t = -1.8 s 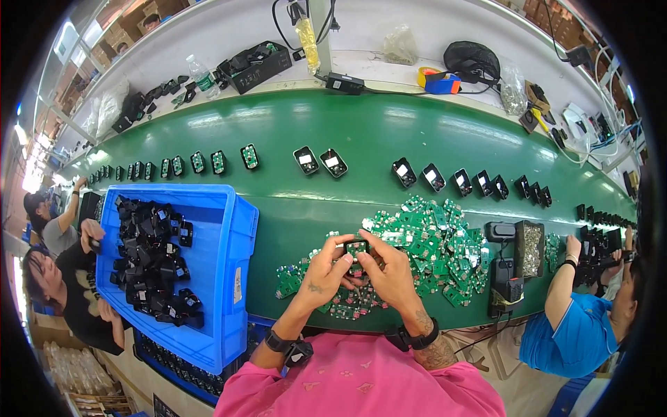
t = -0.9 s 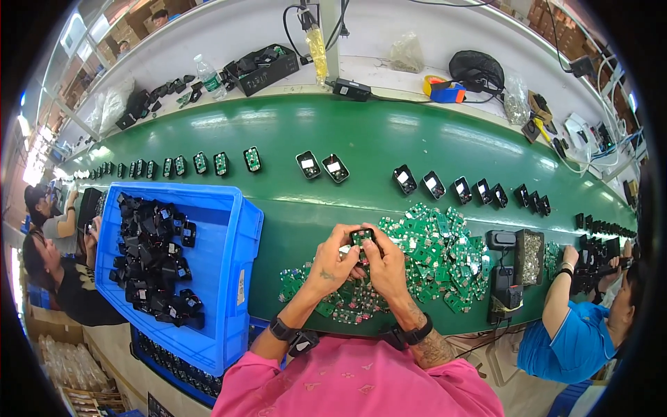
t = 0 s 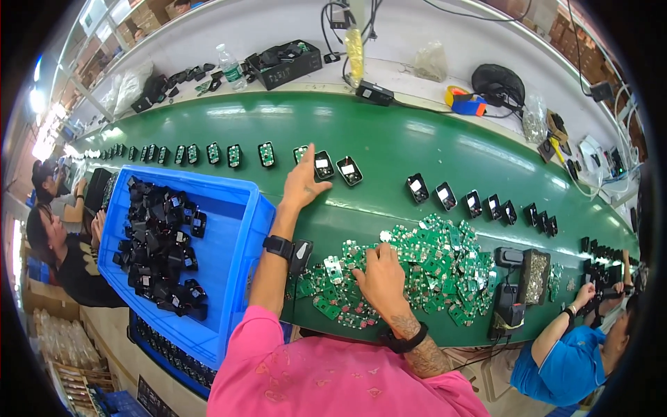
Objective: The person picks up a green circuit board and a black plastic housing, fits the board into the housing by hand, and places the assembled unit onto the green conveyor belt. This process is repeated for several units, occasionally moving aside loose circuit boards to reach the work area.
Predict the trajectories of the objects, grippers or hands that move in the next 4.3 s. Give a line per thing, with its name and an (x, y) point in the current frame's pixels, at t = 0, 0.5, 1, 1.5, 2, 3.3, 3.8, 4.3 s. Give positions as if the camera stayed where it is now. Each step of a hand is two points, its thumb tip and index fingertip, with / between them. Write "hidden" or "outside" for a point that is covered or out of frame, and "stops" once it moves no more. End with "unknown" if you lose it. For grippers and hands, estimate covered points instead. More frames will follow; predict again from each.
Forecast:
black plastic housing: (323, 166) (327, 213) (350, 264) (360, 253) (367, 258) (367, 263) (369, 271) (364, 280)
green circuit board: hidden (377, 253) (360, 262) (361, 267) (361, 269) (371, 276) (377, 279) (369, 289)
left hand: (325, 182)/(306, 144) (331, 223)/(332, 202) (358, 284)/(360, 247) (365, 282)/(361, 241) (363, 276)/(368, 244) (357, 284)/(367, 253) (359, 291)/(371, 267) (359, 299)/(364, 267)
right hand: (358, 273)/(368, 258) (371, 265)/(379, 243) (363, 278)/(363, 251) (369, 280)/(366, 255) (367, 277)/(363, 268) (377, 288)/(384, 289) (378, 291)/(382, 292) (379, 298)/(381, 300)

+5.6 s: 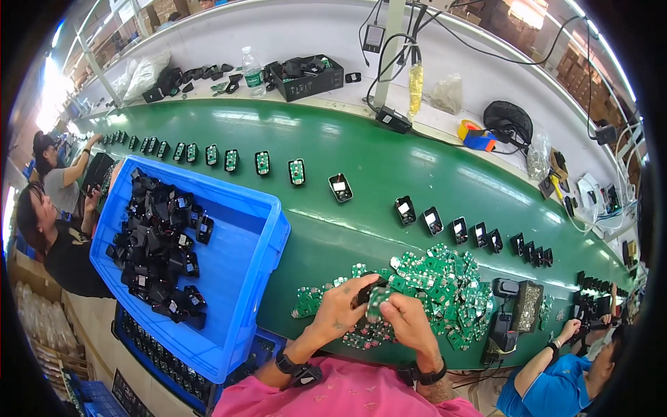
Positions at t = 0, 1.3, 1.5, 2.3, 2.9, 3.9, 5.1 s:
black plastic housing: (368, 292) (394, 288) (395, 290) (375, 235) (352, 200) stops
green circuit board: (378, 303) (394, 287) (395, 289) (375, 234) (352, 199) stops
black plastic housing: (340, 188) (340, 188) (340, 188) (329, 186) (307, 281) (358, 281) (401, 286)
left hand: (367, 305)/(375, 275) (371, 295)/(375, 275) (371, 295)/(374, 274) (335, 195)/(315, 167) (303, 279)/(312, 263) (357, 302)/(362, 283) (361, 298)/(362, 267)
right hand: (381, 309)/(384, 313) (384, 291)/(388, 276) (384, 290)/(386, 270) (373, 232)/(369, 235) (356, 254)/(371, 248) (370, 291)/(373, 287) (366, 294)/(362, 288)

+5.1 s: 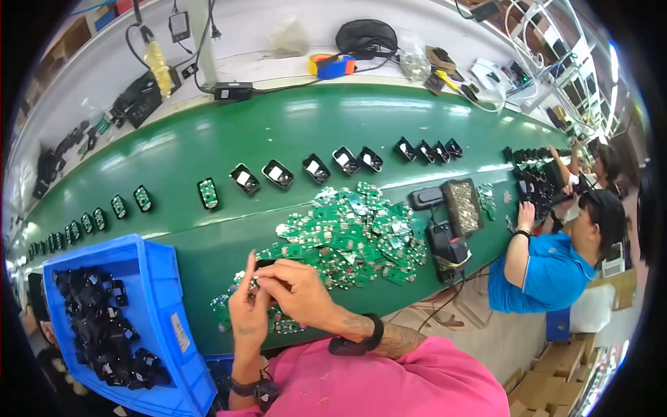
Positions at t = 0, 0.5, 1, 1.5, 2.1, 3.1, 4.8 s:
black plastic housing: (265, 269) (252, 268) (255, 269) (259, 266) (261, 264) (287, 272) (283, 259)
green circuit board: (261, 281) (254, 278) (258, 280) (270, 274) (271, 272) (288, 274) (283, 259)
left hand: (267, 283)/(253, 252) (275, 283)/(255, 245) (280, 286)/(262, 247) (284, 287)/(273, 249) (286, 285)/(276, 247) (282, 294)/(262, 256) (282, 274)/(275, 253)
right hand: (264, 280)/(259, 275) (287, 279)/(288, 277) (293, 283)/(292, 279) (297, 282)/(301, 280) (298, 277)/(303, 279) (282, 275)/(289, 280) (294, 266)/(286, 246)

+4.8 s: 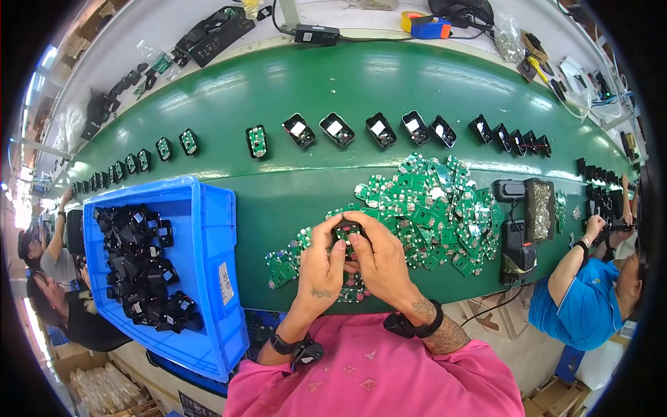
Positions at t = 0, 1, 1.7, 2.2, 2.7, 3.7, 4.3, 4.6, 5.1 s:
black plastic housing: (347, 236) (228, 131) (182, 154) stops
green circuit board: (347, 236) (227, 130) (182, 152) stops
black plastic housing: (299, 131) (299, 131) (318, 164) (324, 282) (325, 277) (349, 264) (349, 265) (346, 266) (346, 239)
green circuit board: hidden hidden hidden hidden (369, 213) (361, 238) (363, 235) (356, 245) (355, 245)
left hand: (339, 243)/(336, 218) (228, 140)/(214, 124) (330, 187)/(302, 148) (345, 302)/(338, 273) (337, 276)/(340, 274) (359, 253)/(357, 246) (357, 253)/(358, 246) (354, 253)/(353, 246) (355, 257)/(342, 216)
right hand: (354, 237)/(349, 213) (349, 260)/(349, 244) (373, 248)/(373, 237) (348, 280)/(351, 278) (368, 223)/(371, 207) (371, 246)/(371, 237) (375, 248)/(370, 236) (374, 252)/(370, 243) (376, 255)/(360, 246)

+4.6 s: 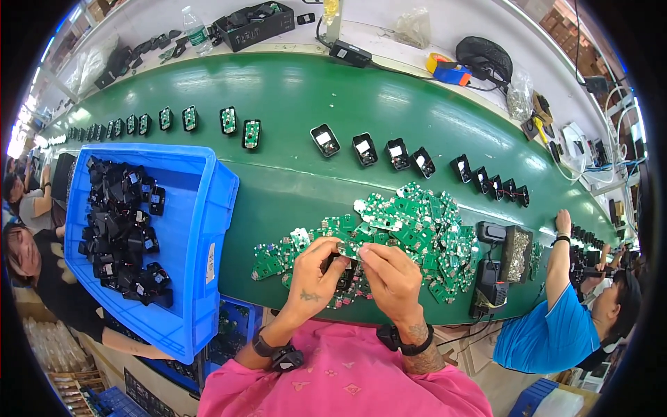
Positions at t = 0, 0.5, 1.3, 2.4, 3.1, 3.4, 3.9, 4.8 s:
black plastic housing: (342, 267) (347, 241) (348, 236) (351, 250) (345, 280) (356, 282) (361, 266) (375, 256)
green circuit board: (349, 251) (349, 251) (351, 253) (363, 261) (359, 285) (368, 286) (383, 282) (382, 259)
left hand: (344, 258)/(344, 253) (346, 262)/(339, 223) (341, 259)/(338, 218) (341, 275)/(357, 239) (341, 295)/(342, 264) (353, 296)/(358, 267) (355, 285)/(361, 249) (358, 270)/(367, 241)
right hand: (365, 261)/(364, 251) (365, 264)/(354, 252) (365, 262)/(366, 260) (356, 272)/(359, 272) (354, 289)/(355, 292) (366, 285)/(371, 292) (383, 272)/(376, 285) (379, 264)/(385, 277)

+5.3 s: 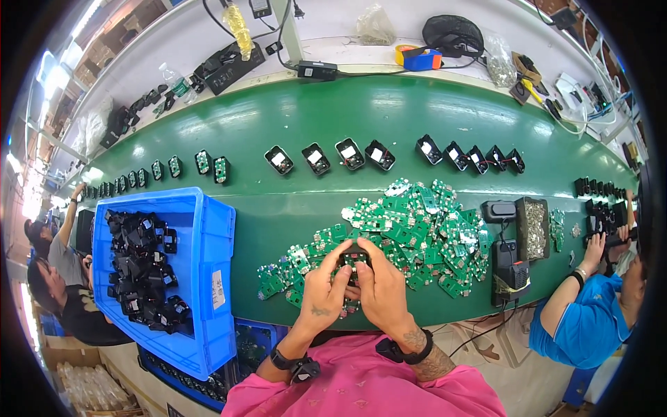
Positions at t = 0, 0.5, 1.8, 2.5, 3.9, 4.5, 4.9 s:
black plastic housing: (353, 261) (306, 223) (238, 169) stops
green circuit board: (353, 261) (307, 222) (237, 168) stops
black plastic housing: (278, 160) (278, 160) (286, 234) (331, 265) (333, 265) stops
green circuit board: hidden hidden (356, 217) (337, 282) (338, 278) (343, 282) (344, 281)
left hand: (347, 269)/(348, 244) (297, 220)/(297, 203) (302, 247)/(289, 214) (336, 285)/(342, 273) (336, 284)/(317, 250) (335, 289)/(314, 249) (335, 291)/(317, 250)
right hand: (362, 265)/(361, 241) (343, 253)/(348, 229) (368, 220)/(360, 219) (345, 281)/(338, 269) (346, 289)/(341, 286) (348, 294)/(349, 293) (347, 293)/(348, 291)

